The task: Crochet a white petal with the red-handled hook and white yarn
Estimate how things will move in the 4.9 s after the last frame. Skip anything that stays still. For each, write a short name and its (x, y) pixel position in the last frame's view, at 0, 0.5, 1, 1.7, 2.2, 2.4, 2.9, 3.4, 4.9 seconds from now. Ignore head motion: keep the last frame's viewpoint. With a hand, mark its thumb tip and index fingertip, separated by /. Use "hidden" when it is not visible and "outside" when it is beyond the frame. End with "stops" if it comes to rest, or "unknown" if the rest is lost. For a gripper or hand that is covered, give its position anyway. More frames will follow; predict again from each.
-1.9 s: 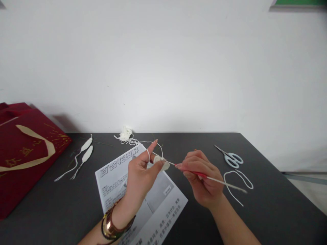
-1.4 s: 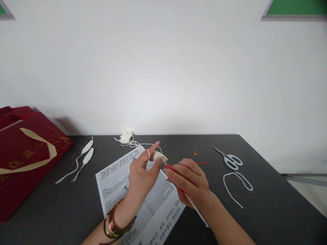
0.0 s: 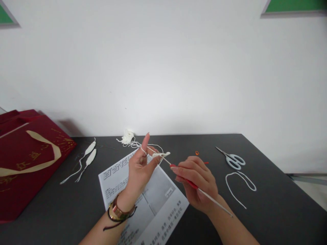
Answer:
red-handled crochet hook: (186, 180) (200, 162) (190, 153) (184, 155) (185, 158) (185, 159) (191, 160) (192, 163) (187, 156)
white crocheted petal with wire: (160, 156) (167, 172) (166, 166) (164, 159) (166, 163) (165, 162) (168, 163) (168, 165) (164, 156)
left hand: (161, 157)/(148, 134) (168, 168)/(166, 147) (167, 165)/(163, 144) (163, 158)/(156, 142) (158, 151)/(161, 147) (155, 148)/(161, 146) (153, 150)/(156, 146) (163, 159)/(157, 141) (161, 154)/(158, 149)
right hand: (179, 176)/(172, 171) (197, 162)/(191, 163) (191, 147)/(187, 151) (182, 152)/(181, 150) (174, 159)/(177, 153) (174, 160)/(176, 154) (177, 160)/(181, 156) (178, 163)/(181, 159) (187, 153)/(184, 151)

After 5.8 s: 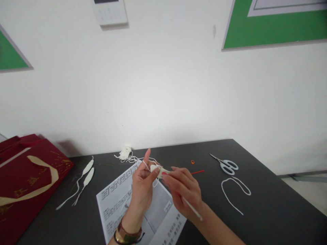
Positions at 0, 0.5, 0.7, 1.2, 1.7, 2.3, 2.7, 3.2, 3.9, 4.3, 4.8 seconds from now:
red-handled crochet hook: (174, 185) (179, 173) (179, 174) (181, 173) (182, 173) (184, 175) (185, 172) (184, 174) (175, 166) stops
white crocheted petal with wire: (158, 171) (157, 176) (157, 177) (152, 179) (150, 187) (148, 195) (150, 192) (147, 196) (161, 178) (161, 175) (161, 173)
left hand: (157, 167)/(148, 150) (154, 170)/(152, 151) (153, 170)/(148, 150) (149, 172)/(147, 152) (149, 178)/(152, 155) (149, 185)/(161, 162) (151, 184)/(159, 161) (150, 186)/(160, 164) (165, 172)/(165, 162) (164, 171)/(161, 154) (161, 169)/(157, 155)
right hand: (170, 183)/(163, 177) (173, 174)/(169, 171) (173, 175)/(170, 172) (177, 175)/(172, 172) (181, 175)/(177, 173) (183, 178)/(178, 177) (183, 175)/(179, 174) (184, 175)/(180, 175) (175, 161)/(170, 163) stops

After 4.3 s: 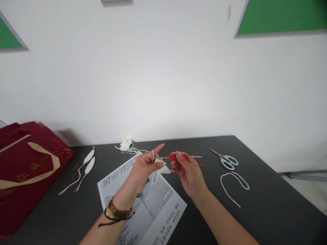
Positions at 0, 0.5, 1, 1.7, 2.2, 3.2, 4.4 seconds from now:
red-handled crochet hook: (179, 157) (179, 157) (175, 171) (177, 161) (173, 162) (186, 157) (172, 184)
white crocheted petal with wire: (162, 167) (162, 164) (160, 164) (159, 162) (158, 162) (158, 171) (159, 159)
left hand: (166, 163)/(163, 146) (163, 161)/(158, 147) (161, 161)/(160, 149) (158, 160)/(152, 147) (157, 159)/(154, 148) (161, 167)/(160, 154) (160, 161)/(159, 149)
right hand: (178, 153)/(173, 154) (177, 153)/(173, 154) (170, 169)/(165, 164) (175, 158)/(171, 156) (174, 158)/(170, 157) (186, 154)/(181, 159) (166, 185)/(161, 176)

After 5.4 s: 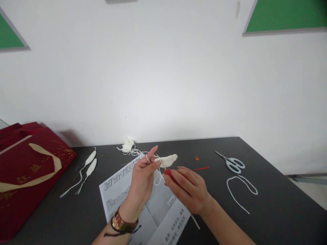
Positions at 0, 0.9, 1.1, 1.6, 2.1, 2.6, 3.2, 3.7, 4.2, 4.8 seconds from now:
red-handled crochet hook: (175, 186) (194, 174) (196, 169) (183, 159) (183, 160) (181, 162) (183, 162) (186, 165) (188, 160) (194, 172)
white crocheted petal with wire: (166, 161) (166, 179) (167, 182) (166, 165) (163, 163) (165, 164) (167, 167) (165, 166) stops
left hand: (160, 161)/(156, 147) (164, 175)/(167, 160) (165, 178)/(168, 167) (163, 165)/(163, 153) (163, 162)/(163, 152) (166, 163)/(160, 149) (166, 165)/(159, 149) (163, 163)/(155, 146) stops
right hand: (172, 187)/(164, 178) (189, 173)/(183, 174) (192, 167)/(186, 171) (183, 155)/(179, 156) (181, 157)/(177, 157) (181, 159)/(177, 157) (182, 157)/(177, 158) (183, 162)/(179, 160) (187, 155)/(181, 158) (191, 166)/(185, 167)

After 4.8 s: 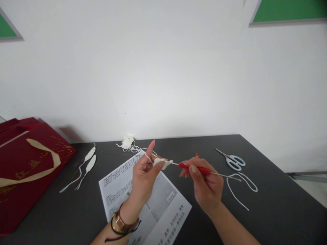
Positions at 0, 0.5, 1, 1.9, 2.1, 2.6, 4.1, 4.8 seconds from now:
red-handled crochet hook: (195, 168) (197, 156) (200, 159) (192, 157) (196, 156) (200, 159) (199, 161) (195, 155)
white crocheted petal with wire: (163, 163) (166, 170) (169, 182) (170, 182) (169, 182) (169, 186) (169, 193) (170, 174)
left hand: (163, 162)/(153, 143) (167, 166)/(162, 145) (174, 176)/(174, 159) (175, 179)/(175, 157) (173, 177)/(174, 156) (174, 179)/(176, 158) (175, 186)/(181, 164) (171, 169)/(170, 153)
right hand: (192, 163)/(186, 163) (194, 151)/(192, 157) (196, 150)/(196, 162) (190, 147)/(193, 161) (194, 146)/(193, 158) (196, 148)/(197, 160) (195, 149)/(198, 164) (193, 146)/(192, 156)

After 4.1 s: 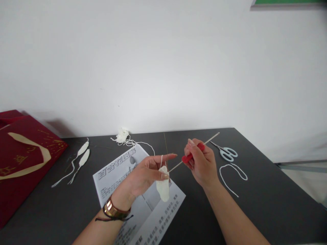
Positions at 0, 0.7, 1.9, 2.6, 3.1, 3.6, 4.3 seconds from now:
red-handled crochet hook: (194, 152) (190, 147) (191, 150) (196, 151) (187, 151) (182, 150) (181, 148)
white crocheted petal with wire: (163, 184) (164, 166) (161, 171) (161, 175) (164, 171) (162, 158) (161, 152)
left hand: (169, 177)/(176, 156) (165, 161)/(165, 146) (167, 169)/(170, 150) (168, 171)/(172, 151) (169, 169)/(171, 149) (160, 155)/(151, 136) (162, 153)/(149, 134)
right hand: (190, 140)/(192, 155) (188, 138)/(187, 148) (188, 137)/(188, 151) (191, 138)/(193, 153) (186, 138)/(186, 151) (181, 144)/(178, 146) (184, 141)/(177, 146)

